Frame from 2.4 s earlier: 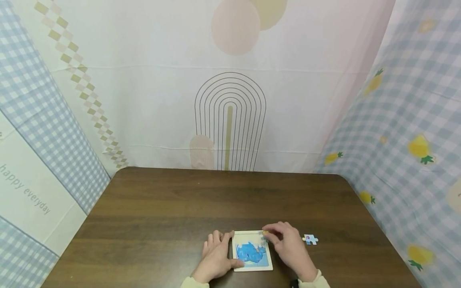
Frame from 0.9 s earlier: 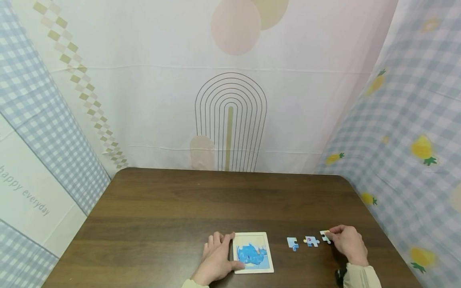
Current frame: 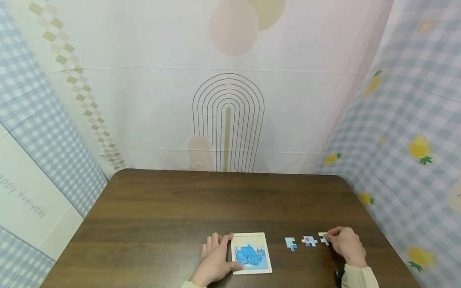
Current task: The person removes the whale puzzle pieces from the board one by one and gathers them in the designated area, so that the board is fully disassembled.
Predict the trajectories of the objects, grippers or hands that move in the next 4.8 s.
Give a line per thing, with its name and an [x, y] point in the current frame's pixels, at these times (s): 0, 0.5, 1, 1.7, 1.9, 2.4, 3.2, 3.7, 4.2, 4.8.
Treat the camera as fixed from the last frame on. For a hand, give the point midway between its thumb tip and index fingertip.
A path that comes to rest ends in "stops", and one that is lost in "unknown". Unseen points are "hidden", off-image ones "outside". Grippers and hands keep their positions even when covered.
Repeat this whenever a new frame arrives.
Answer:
right hand: [326, 235] [326, 235] [326, 235] [323, 229] [312, 229] [283, 232] [242, 246] [241, 251] stops

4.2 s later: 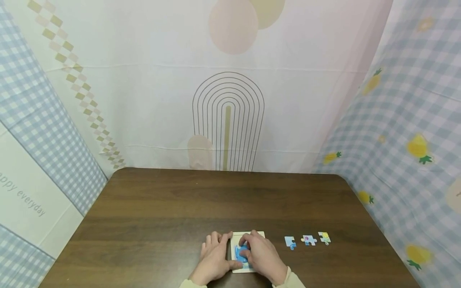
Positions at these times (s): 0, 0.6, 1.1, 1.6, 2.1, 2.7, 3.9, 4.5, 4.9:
blue edge puzzle piece with whale head: [239, 252] [240, 251] [240, 252] [241, 251] [252, 248] [292, 249] [295, 258] stops
right hand: [241, 249] [242, 249] [242, 251] [242, 251] [254, 245] [293, 246] [297, 254] [298, 256] [299, 257]

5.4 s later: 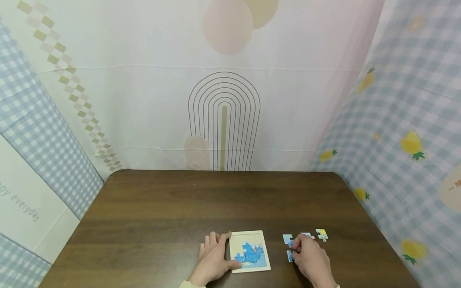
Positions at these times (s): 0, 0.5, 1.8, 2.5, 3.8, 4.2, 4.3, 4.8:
right hand: [296, 252] [278, 246] [251, 249] stops

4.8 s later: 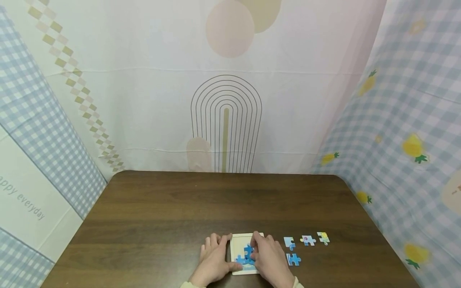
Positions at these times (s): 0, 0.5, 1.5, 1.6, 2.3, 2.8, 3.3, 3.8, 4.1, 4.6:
blue puzzle piece with whale body: [249, 251] [255, 249] [316, 258] [316, 259] [310, 255] stops
right hand: [253, 252] [258, 247] [318, 252] [318, 253] [310, 254] [310, 255] [310, 256] [310, 254] [311, 250] [291, 242]

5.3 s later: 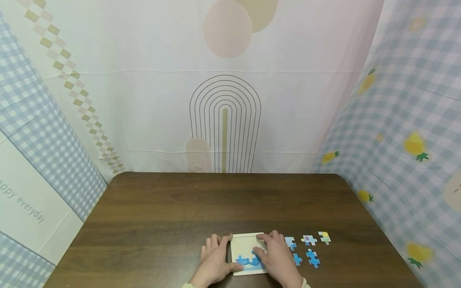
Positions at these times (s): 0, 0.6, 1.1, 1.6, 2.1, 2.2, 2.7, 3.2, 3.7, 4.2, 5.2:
light blue edge puzzle piece with whale tail: [260, 252] [260, 252] [260, 252] [260, 251] [259, 251] [259, 251] [258, 251] [257, 250] [257, 251] [260, 250] [326, 253]
right hand: [256, 243] [256, 249] [257, 249] [259, 251] [260, 250] [259, 250] [257, 249] [254, 251] [253, 251] [258, 248] [326, 246]

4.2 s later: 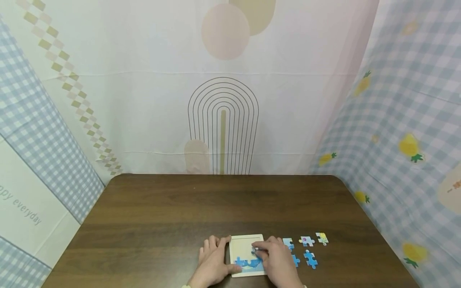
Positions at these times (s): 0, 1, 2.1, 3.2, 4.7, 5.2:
light blue edge puzzle piece with whale tail: [258, 251] [324, 254] [327, 257] stops
right hand: [256, 249] [324, 247] [328, 254] [328, 256] [275, 244] [248, 258]

